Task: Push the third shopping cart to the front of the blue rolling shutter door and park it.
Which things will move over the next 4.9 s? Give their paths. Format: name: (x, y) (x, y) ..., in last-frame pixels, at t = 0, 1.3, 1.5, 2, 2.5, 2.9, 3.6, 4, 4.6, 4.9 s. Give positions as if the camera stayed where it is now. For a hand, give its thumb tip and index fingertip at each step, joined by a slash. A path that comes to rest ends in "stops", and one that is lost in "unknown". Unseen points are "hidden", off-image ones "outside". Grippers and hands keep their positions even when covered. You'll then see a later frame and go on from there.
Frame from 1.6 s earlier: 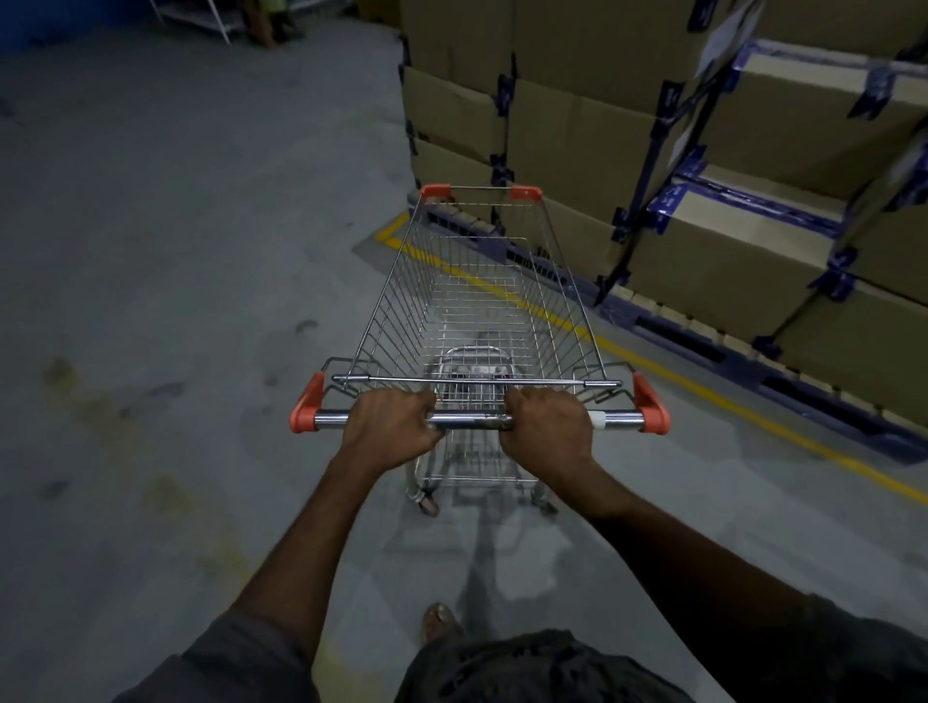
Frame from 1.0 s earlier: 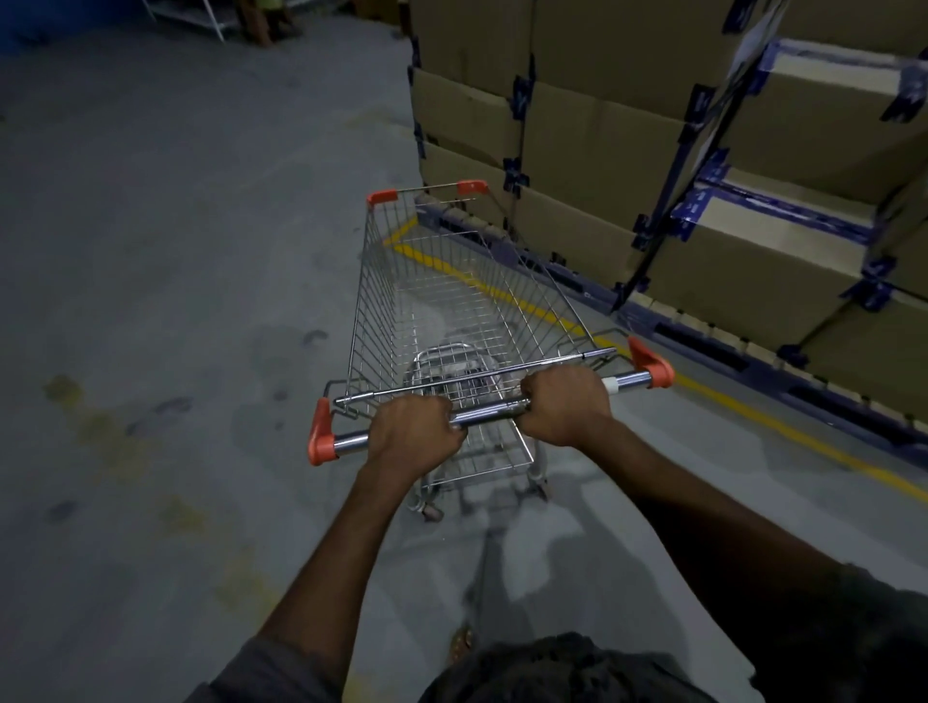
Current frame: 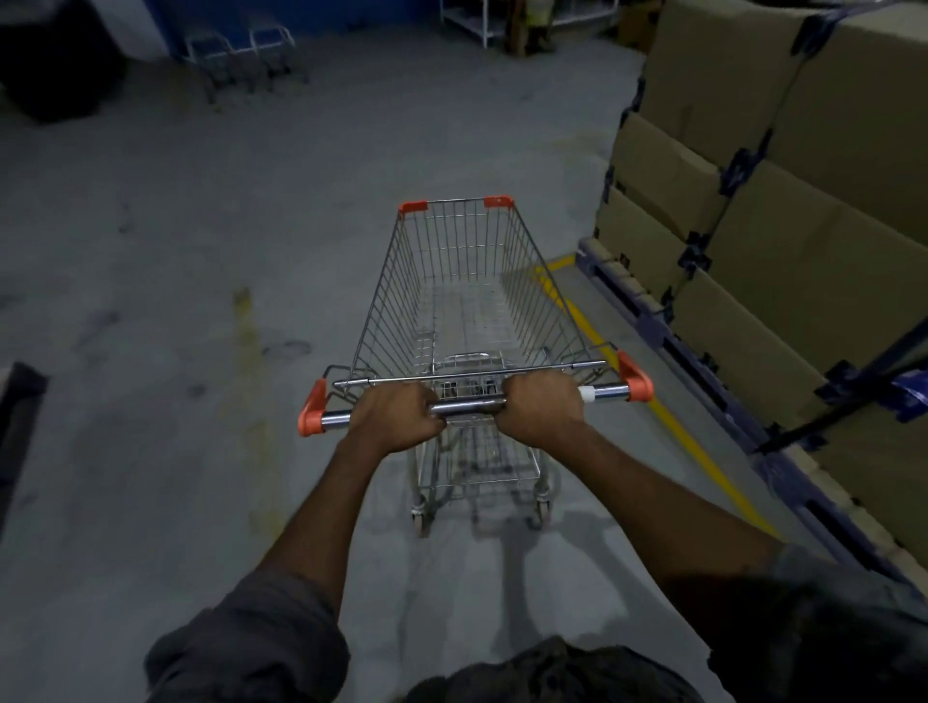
wire shopping cart with two orange front corners: (468, 326) (409, 193) (402, 178) (393, 135) (387, 103) (374, 84) (369, 52) (365, 37) (348, 19) (341, 10)
left hand: (443, 417)/(432, 408) (415, 258)/(398, 263) (409, 236)/(396, 240) (394, 183)/(386, 187) (383, 145)/(373, 150) (372, 121)/(361, 122) (369, 81)/(361, 72) (367, 65)/(358, 57) (348, 44)/(342, 38) (341, 36)/(337, 29)
right hand: (504, 405)/(517, 399) (445, 245)/(454, 245) (436, 225)/(446, 225) (419, 172)/(428, 172) (411, 139)/(416, 139) (401, 119)/(404, 117) (389, 79)/(387, 73) (380, 58)/(377, 52) (358, 38)/(359, 32) (350, 24)/(356, 26)

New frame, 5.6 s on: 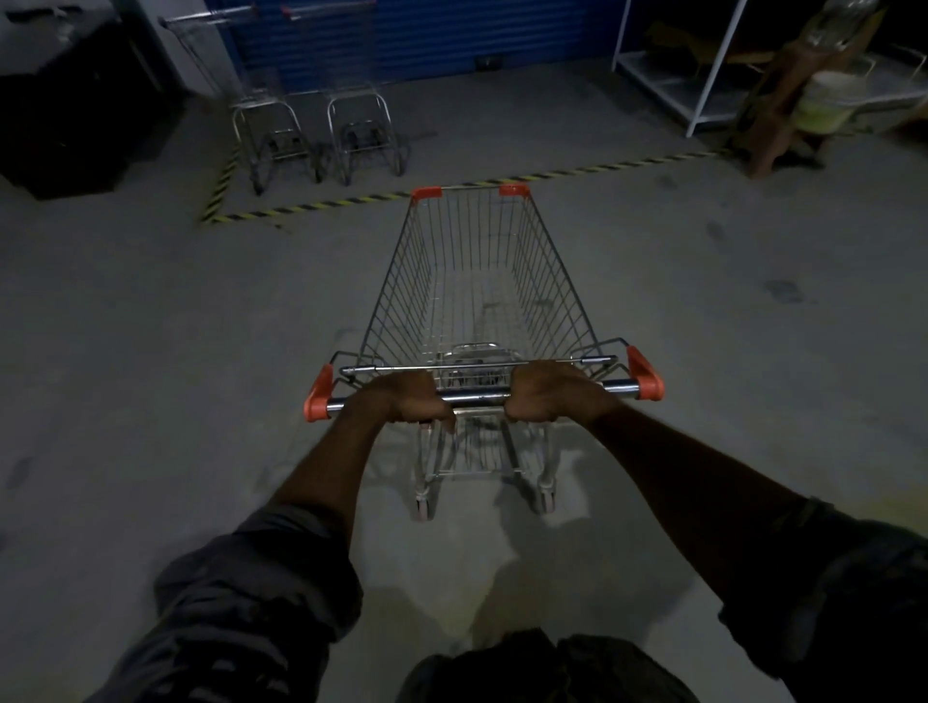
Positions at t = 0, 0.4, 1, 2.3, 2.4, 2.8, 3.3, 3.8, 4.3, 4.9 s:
wire shopping cart with two orange front corners: (477, 315) (462, 217) (452, 128) (456, 30) (455, 28) (457, 18) outside outside outside outside
left hand: (457, 425)/(429, 422) (446, 287)/(425, 289) (436, 185)/(419, 187) (437, 58)/(436, 66) (436, 55)/(435, 62) (440, 44)/(438, 44) (446, 24)/(445, 29) (436, 2)/(431, 15) outside/(423, 2) (417, 7)/outside
right hand: (511, 405)/(523, 403) (482, 267)/(503, 270) (479, 170)/(485, 172) (470, 52)/(476, 59) (469, 51)/(475, 54) (469, 36)/(477, 44) (469, 8)/(478, 23) (457, 1)/(464, 9) outside outside/(446, 2)

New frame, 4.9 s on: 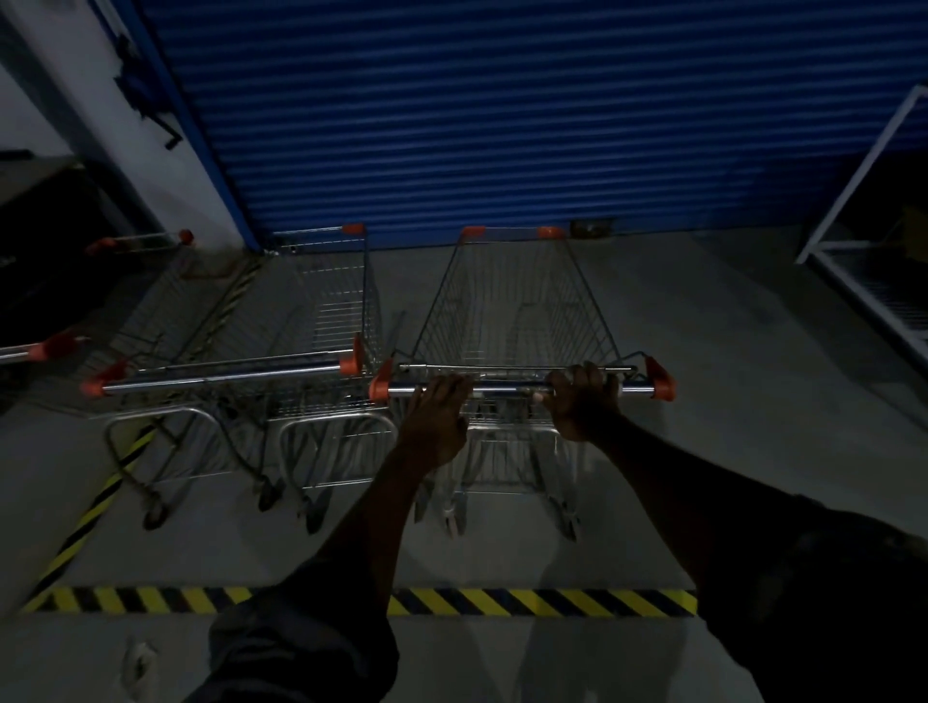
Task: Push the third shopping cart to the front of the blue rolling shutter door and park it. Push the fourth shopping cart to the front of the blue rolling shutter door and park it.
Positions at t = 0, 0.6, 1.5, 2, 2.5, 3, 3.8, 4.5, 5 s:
wire shopping cart with two orange front corners: (513, 339) (496, 314) (491, 326) (491, 326) (491, 326) (491, 326) hidden hidden hidden
left hand: (461, 423)/(468, 379) (463, 401)/(452, 355) (516, 417)/(506, 382) (505, 607)/(487, 582) outside unknown
right hand: (535, 397)/(555, 392) (527, 360)/(538, 345) (569, 393)/(574, 393) (556, 605)/(571, 612) outside unknown

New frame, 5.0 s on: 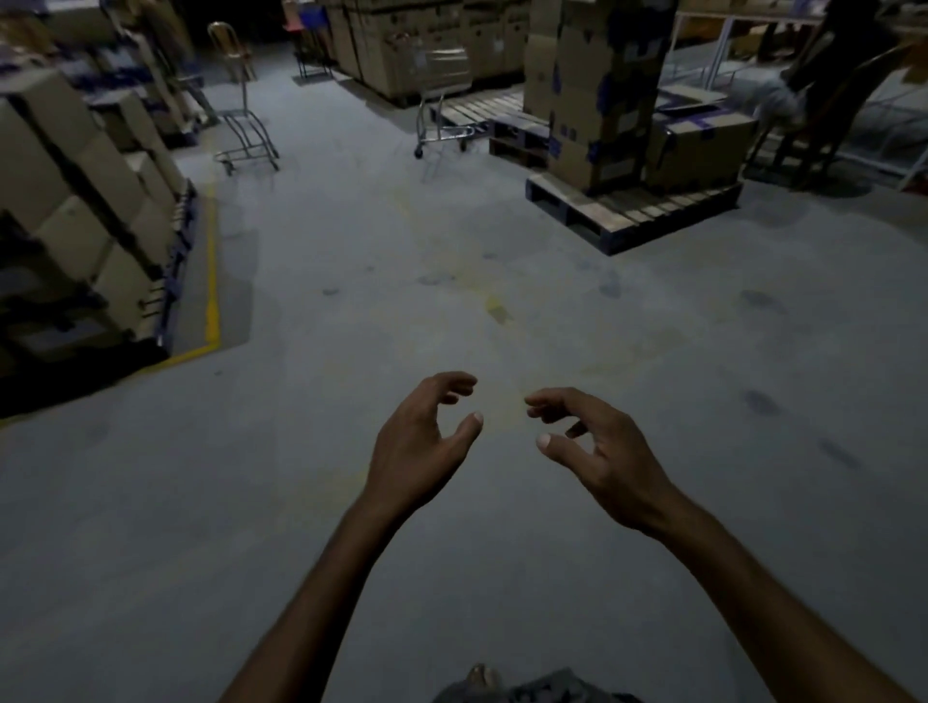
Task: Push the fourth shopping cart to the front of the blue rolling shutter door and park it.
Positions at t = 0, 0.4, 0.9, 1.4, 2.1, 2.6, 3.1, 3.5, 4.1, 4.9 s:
left hand: (481, 413)/(474, 379) (418, 303)/(413, 282) (396, 195)/(389, 178) (362, 162)/(353, 143) (331, 116)/(323, 104) (342, 82)/(340, 88) (333, 87)/(330, 88) (319, 66)/(318, 63) (332, 56)/(330, 53) (340, 36)/(338, 28)
right hand: (542, 435)/(531, 402) (437, 313)/(435, 278) (421, 222)/(420, 207) (386, 176)/(385, 166) (350, 111)/(352, 99) (356, 97)/(359, 96) (336, 76)/(337, 73) (329, 67)/(332, 64) (339, 56)/(343, 53) (350, 50)/(353, 47)

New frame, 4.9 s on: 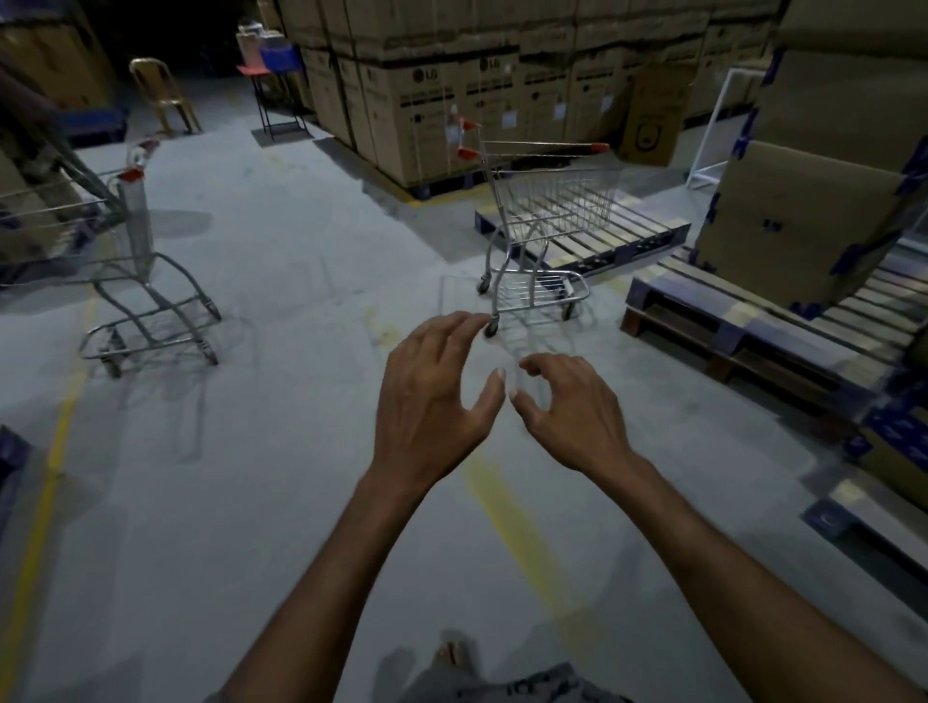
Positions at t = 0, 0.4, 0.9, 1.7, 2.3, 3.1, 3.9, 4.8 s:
wire shopping cart with one orange front corner: (545, 207) (545, 207) (545, 207) (545, 207) (545, 207) (552, 200) (553, 220) (519, 249)
left hand: (491, 365)/(475, 313) (432, 269)/(422, 236) (441, 206)/(434, 189) (425, 129)/(423, 118) (409, 134)/(409, 128) (441, 136)/(447, 128) (446, 149)/(456, 147) (395, 176)/(401, 179)
right hand: (512, 384)/(522, 359) (462, 280)/(473, 254) (463, 195)/(471, 178) (436, 154)/(442, 148) (416, 123)/(424, 116) (449, 147)/(454, 137) (451, 145)/(457, 165) (403, 187)/(416, 195)

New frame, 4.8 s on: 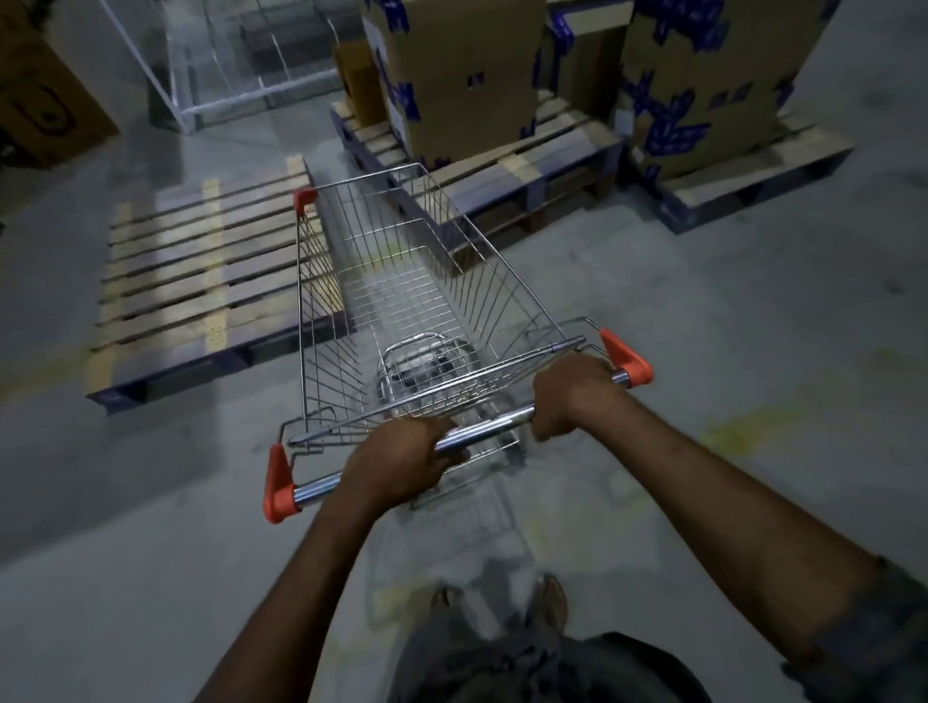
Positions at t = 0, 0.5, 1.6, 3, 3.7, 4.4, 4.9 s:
wire shopping cart with one orange front corner: (420, 316) (468, 336) (599, 369) (886, 380) outside outside outside
left hand: (469, 455)/(460, 442) (474, 536)/(477, 525) (532, 554)/(533, 532) outside/(832, 425) outside outside outside
right hand: (540, 433)/(552, 405) (535, 545)/(553, 503) (590, 603)/(619, 569) outside outside outside outside

